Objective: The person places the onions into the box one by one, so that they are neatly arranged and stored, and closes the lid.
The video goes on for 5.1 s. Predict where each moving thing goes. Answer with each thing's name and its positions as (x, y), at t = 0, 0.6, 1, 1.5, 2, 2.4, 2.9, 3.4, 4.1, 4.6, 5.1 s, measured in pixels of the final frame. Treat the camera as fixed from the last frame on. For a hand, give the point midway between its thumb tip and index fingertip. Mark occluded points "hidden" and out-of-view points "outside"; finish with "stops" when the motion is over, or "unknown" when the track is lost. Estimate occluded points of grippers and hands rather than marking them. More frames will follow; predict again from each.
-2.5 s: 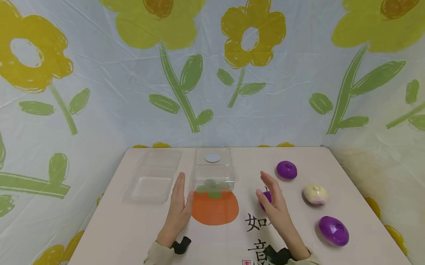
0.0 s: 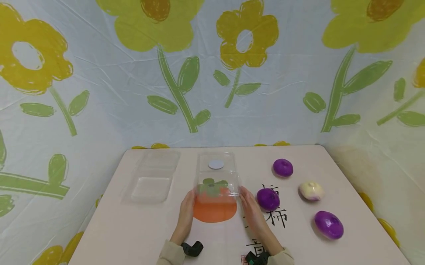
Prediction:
clear plastic clamshell box with label: (217, 180) (221, 193) stops
purple onion: (268, 199) (268, 199) (268, 199) (268, 199) (268, 199) (268, 199) (267, 198) (268, 198) (267, 195) (264, 186) (248, 179)
left hand: (196, 191) (203, 207) stops
right hand: (246, 191) (252, 203) (253, 207) (263, 208) (285, 182) (281, 189) (276, 196) (271, 200) (271, 195) (266, 187) (250, 180)

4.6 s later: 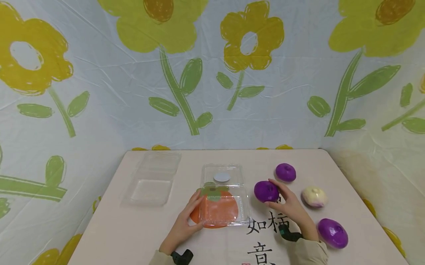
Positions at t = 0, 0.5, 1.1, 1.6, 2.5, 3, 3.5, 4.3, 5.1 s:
purple onion: (266, 192) (251, 184) (225, 191) (215, 200) (214, 202) (216, 204) stops
right hand: (269, 192) (253, 185) (225, 191) (216, 202) (215, 205) (218, 201) (236, 192) (283, 169) (289, 171)

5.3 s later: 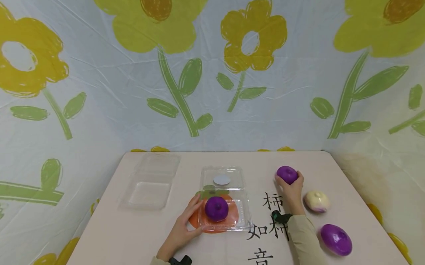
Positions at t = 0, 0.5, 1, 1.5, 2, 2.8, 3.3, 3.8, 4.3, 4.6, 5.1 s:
purple onion: (287, 175) (286, 175) (285, 170) (283, 166) (276, 165) (256, 192) (246, 206) (242, 210) (238, 212) stops
right hand: (292, 175) (291, 174) (289, 169) (286, 165) (278, 165) (256, 192) (246, 208) (239, 212) stops

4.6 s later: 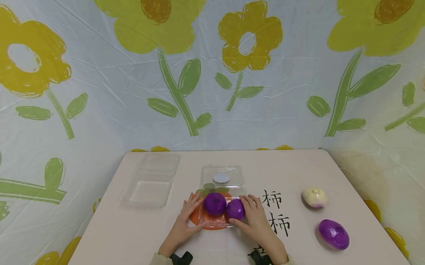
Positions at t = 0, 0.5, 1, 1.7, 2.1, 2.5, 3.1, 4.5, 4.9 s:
right hand: (236, 209) (237, 208) (242, 203) (251, 190) (247, 189) stops

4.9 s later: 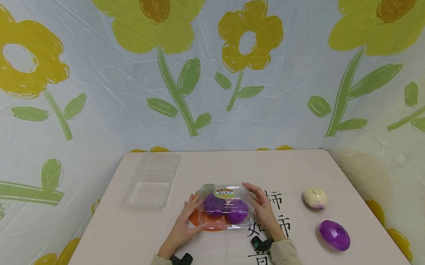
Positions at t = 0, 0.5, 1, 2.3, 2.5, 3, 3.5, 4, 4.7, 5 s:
left hand: (205, 214) (202, 212) (202, 213) (202, 221) (205, 227) (212, 230) stops
right hand: (248, 192) (248, 194) (249, 197) (252, 219) (250, 227) (244, 231) (245, 229) (244, 229) (246, 228) (248, 229)

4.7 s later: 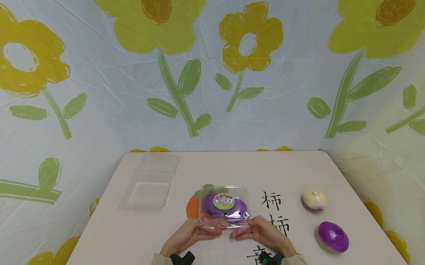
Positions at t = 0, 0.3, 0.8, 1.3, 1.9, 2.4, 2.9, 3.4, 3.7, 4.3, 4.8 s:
clear plastic clamshell box with label: (224, 207) (224, 207) (224, 207) (224, 207) (224, 207) (224, 204) (224, 194) (223, 180) (222, 171) (221, 160) (221, 158)
purple onion: (214, 205) (214, 204) (213, 204) (213, 203) (214, 204) (214, 202) (214, 192) (213, 180) (213, 171) (213, 160) (213, 158)
purple onion: (236, 211) (236, 210) (236, 210) (236, 209) (235, 210) (235, 207) (234, 198) (233, 184) (232, 175) (230, 163) (230, 162)
left hand: (212, 227) (212, 228) (210, 229) (192, 221) (205, 212) (207, 209) (207, 197) (208, 183) (208, 174) (208, 162) (208, 160)
right hand: (244, 228) (247, 228) (252, 227) (259, 212) (244, 211) (242, 207) (241, 197) (240, 183) (238, 173) (236, 161) (236, 159)

